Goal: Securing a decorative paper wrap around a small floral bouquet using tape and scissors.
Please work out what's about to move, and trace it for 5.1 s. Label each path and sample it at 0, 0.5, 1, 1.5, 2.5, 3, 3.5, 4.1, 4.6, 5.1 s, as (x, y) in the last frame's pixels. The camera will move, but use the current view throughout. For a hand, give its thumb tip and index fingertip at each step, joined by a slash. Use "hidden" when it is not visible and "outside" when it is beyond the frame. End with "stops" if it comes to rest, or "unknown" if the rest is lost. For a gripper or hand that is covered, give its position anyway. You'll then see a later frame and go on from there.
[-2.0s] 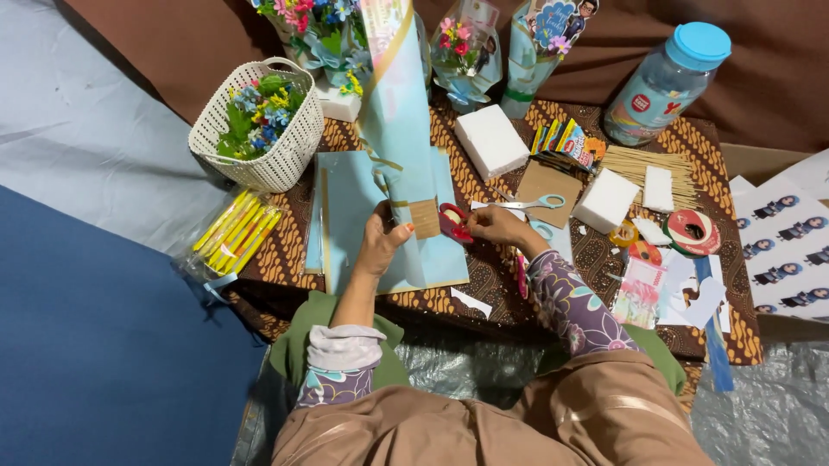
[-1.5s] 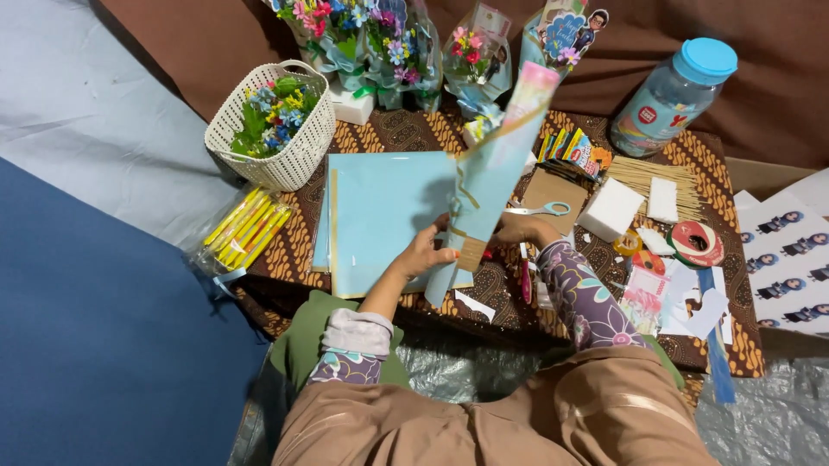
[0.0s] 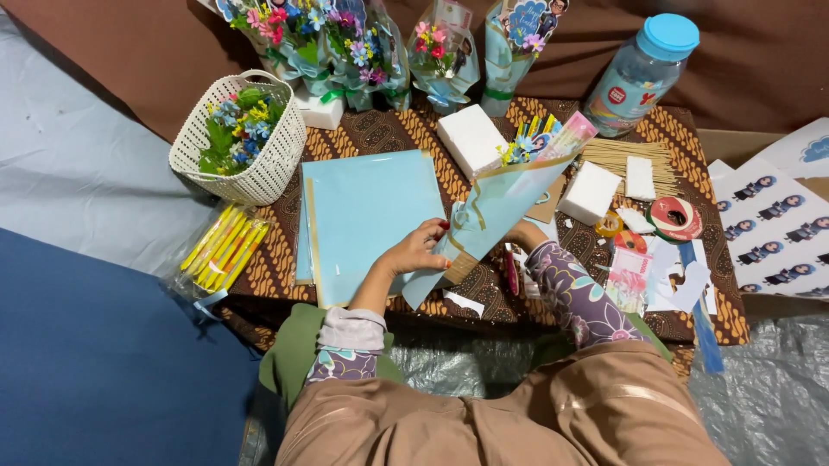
bouquet wrapped in light blue paper: (499, 205) (481, 197) (469, 187) (471, 191) (471, 190) (470, 191) (468, 188) (456, 178) (466, 174) (488, 184)
red tape dispenser: (444, 227) hidden hidden hidden (450, 263) (450, 262) (451, 259) (402, 269) stops
left hand: (449, 269)/(446, 244) (448, 264)/(443, 238) (452, 259)/(443, 235) (444, 256)/(442, 241) (439, 255)/(439, 242) (438, 255)/(440, 242) (437, 256)/(440, 243) (433, 249)/(433, 234) (454, 251)/(437, 235) (478, 263)/(453, 239)
right hand: (479, 236)/(483, 232) (473, 231)/(476, 229) (463, 237)/(472, 230) (475, 241)/(482, 246) (482, 233)/(490, 238) (479, 247)/(491, 244) (483, 249)/(480, 245) (506, 228)/(504, 209) (487, 246)/(474, 211) (487, 257)/(473, 223)

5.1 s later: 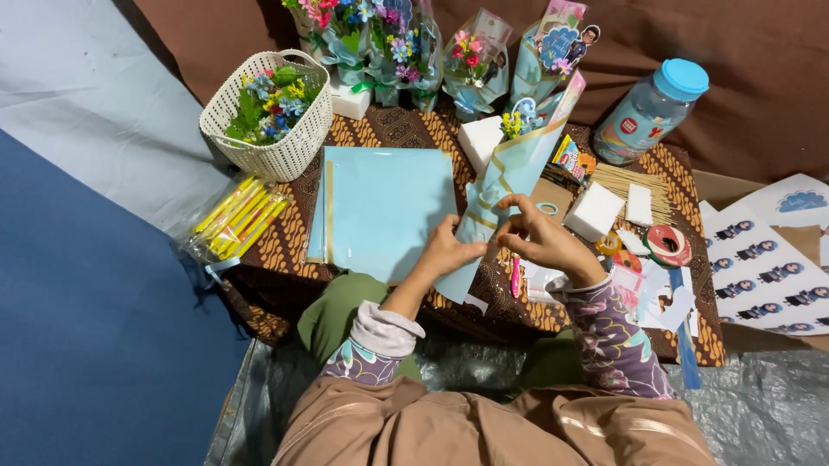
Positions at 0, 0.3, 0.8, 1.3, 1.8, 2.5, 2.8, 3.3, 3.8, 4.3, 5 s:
bouquet wrapped in light blue paper: (513, 175) (512, 174) (513, 175) (514, 175) (515, 174) (519, 177) (511, 171) (515, 170) (518, 169) (541, 163) (535, 161)
left hand: (492, 249)/(466, 226) (494, 249)/(467, 224) (493, 250)/(467, 225) (495, 251)/(466, 224) (495, 250)/(463, 220) (485, 251)/(474, 228) (486, 245)/(477, 226) (486, 251)/(477, 223) (494, 251)/(476, 221) (523, 255)/(494, 213) (527, 230)/(511, 209)
right hand: (507, 240)/(497, 207) (507, 236)/(499, 208) (506, 237)/(507, 217) (497, 237)/(509, 219) (496, 234)/(517, 218) (500, 236)/(530, 217) (527, 231)/(539, 209) (501, 238)/(501, 224) (511, 227)/(516, 209) (527, 233)/(528, 206) (533, 229)/(529, 200)

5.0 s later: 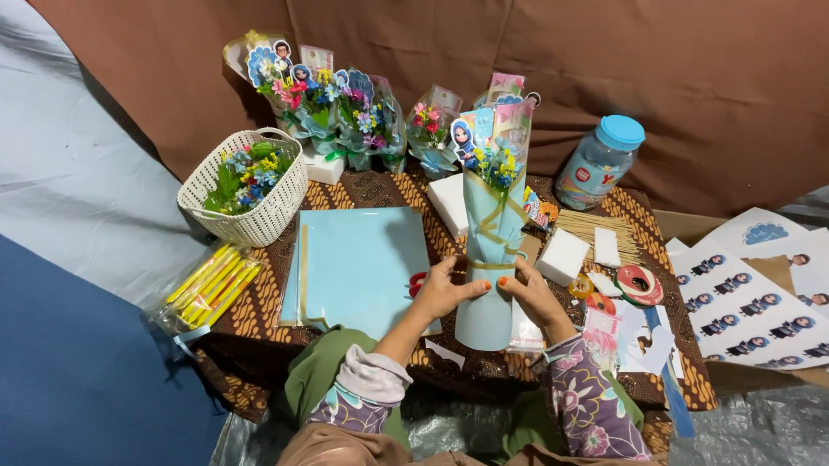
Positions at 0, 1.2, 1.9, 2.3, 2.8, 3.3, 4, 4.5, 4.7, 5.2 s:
bouquet wrapped in light blue paper: (494, 220) (447, 207) (445, 201) (456, 205) (457, 205) (451, 210) (470, 218) (438, 222) (428, 219) (435, 213)
left hand: (491, 285)/(476, 266) (466, 271)/(446, 253) (467, 274)/(445, 253) (470, 282)/(451, 256) (469, 281)/(451, 258) (462, 276)/(447, 258) (472, 280)/(450, 259) (467, 276)/(451, 273) (461, 268)/(443, 268) (460, 275)/(428, 263)
right hand: (500, 283)/(496, 255) (501, 279)/(502, 273) (490, 286)/(468, 277) (501, 279)/(492, 288) (512, 275)/(487, 280) (464, 292)/(490, 257) (483, 289)/(479, 266) (472, 299)/(466, 276) (471, 300)/(467, 282) (478, 278)/(473, 266)

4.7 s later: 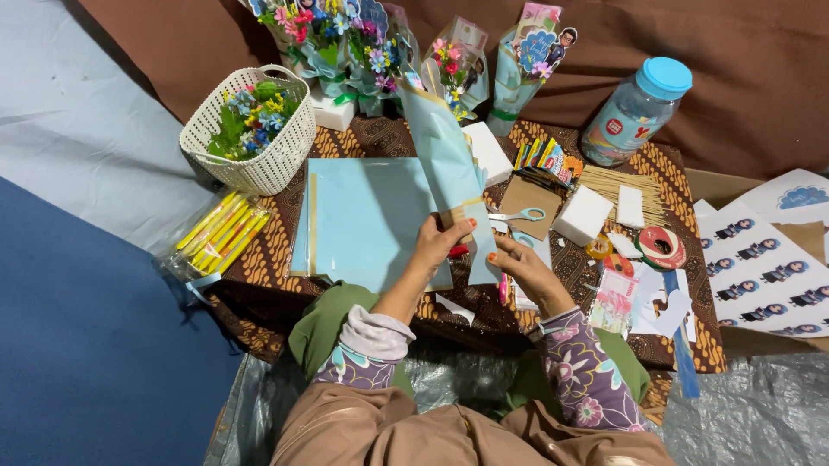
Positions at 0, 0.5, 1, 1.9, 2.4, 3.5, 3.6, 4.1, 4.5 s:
bouquet wrapped in light blue paper: (448, 168) (456, 161) (505, 160) (473, 168) (396, 152) (393, 168) (392, 169) (396, 170) (401, 165)
scissors with light blue handles: (514, 220) (514, 220) (514, 220) (514, 220) (514, 220) (525, 225) (525, 227) (531, 240) (538, 244)
left hand: (481, 223)/(462, 222) (481, 231)/(446, 216) (483, 258)/(460, 214) (489, 243)/(474, 237) (445, 218)/(434, 213) (427, 196)/(429, 203) (428, 196)/(429, 202) (435, 196)/(434, 198) (445, 196)/(439, 197)
right hand: (491, 257)/(486, 237) (501, 234)/(495, 221) (470, 244)/(484, 225) (494, 249)/(490, 239) (595, 227)/(597, 220) (532, 240)/(538, 220) (535, 238)/(541, 223) (534, 253)/(547, 236) (546, 258)/(561, 241)

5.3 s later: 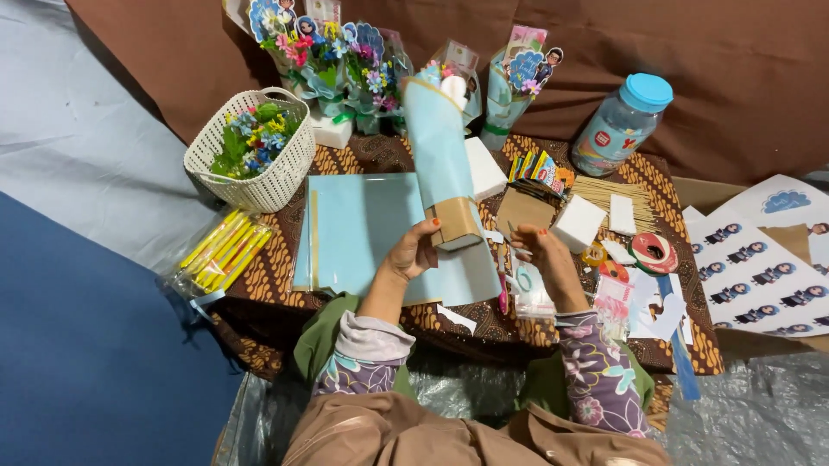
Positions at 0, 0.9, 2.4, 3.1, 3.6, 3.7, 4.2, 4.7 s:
bouquet wrapped in light blue paper: (444, 175) (414, 163) (371, 188) (366, 189) (369, 195) (372, 197) (388, 204) (386, 206)
scissors with light blue handles: (518, 256) (521, 256) (525, 266) (531, 245) (470, 284) (469, 278) (467, 272) (465, 271)
left hand: (439, 218)/(450, 221) (451, 226)/(443, 212) (418, 213)/(411, 214) (413, 209)/(409, 211) (421, 206)/(416, 205) (427, 212)/(422, 209) (443, 222)/(437, 216) (441, 227)/(436, 221)
right hand: (542, 230)/(521, 226) (470, 279)/(461, 265) (537, 280)/(546, 273) (525, 263)/(535, 267) (468, 307)/(458, 304) (466, 296)/(457, 298) (465, 285)/(458, 293) (462, 285)/(459, 294)

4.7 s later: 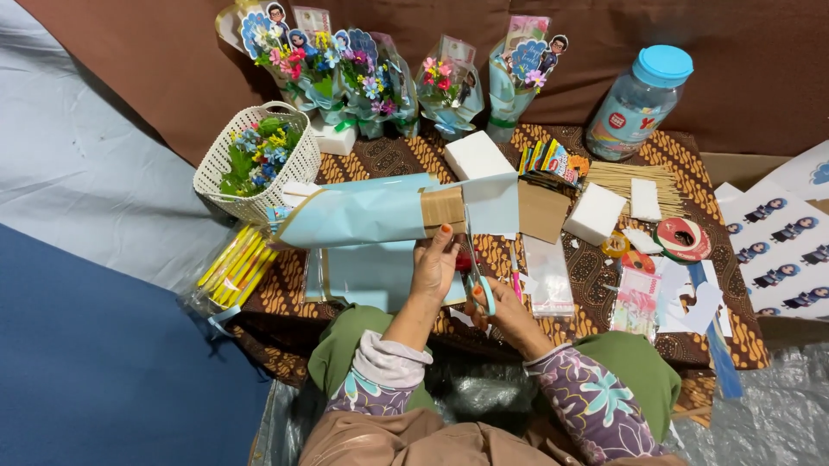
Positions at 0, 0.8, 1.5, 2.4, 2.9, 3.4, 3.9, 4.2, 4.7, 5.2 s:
bouquet wrapped in light blue paper: (391, 211) (388, 213) (387, 217) (397, 220) (397, 221) (397, 221) stops
left hand: (449, 228)/(443, 222) (445, 227)/(440, 220) (441, 224)/(439, 224) (447, 228)/(445, 230) stops
right hand: (474, 288)/(473, 295) (466, 293)/(473, 297) (467, 292)/(475, 296) (474, 286)/(477, 288) (473, 286)/(479, 284) (473, 286)/(480, 286) (477, 282)/(486, 284) stops

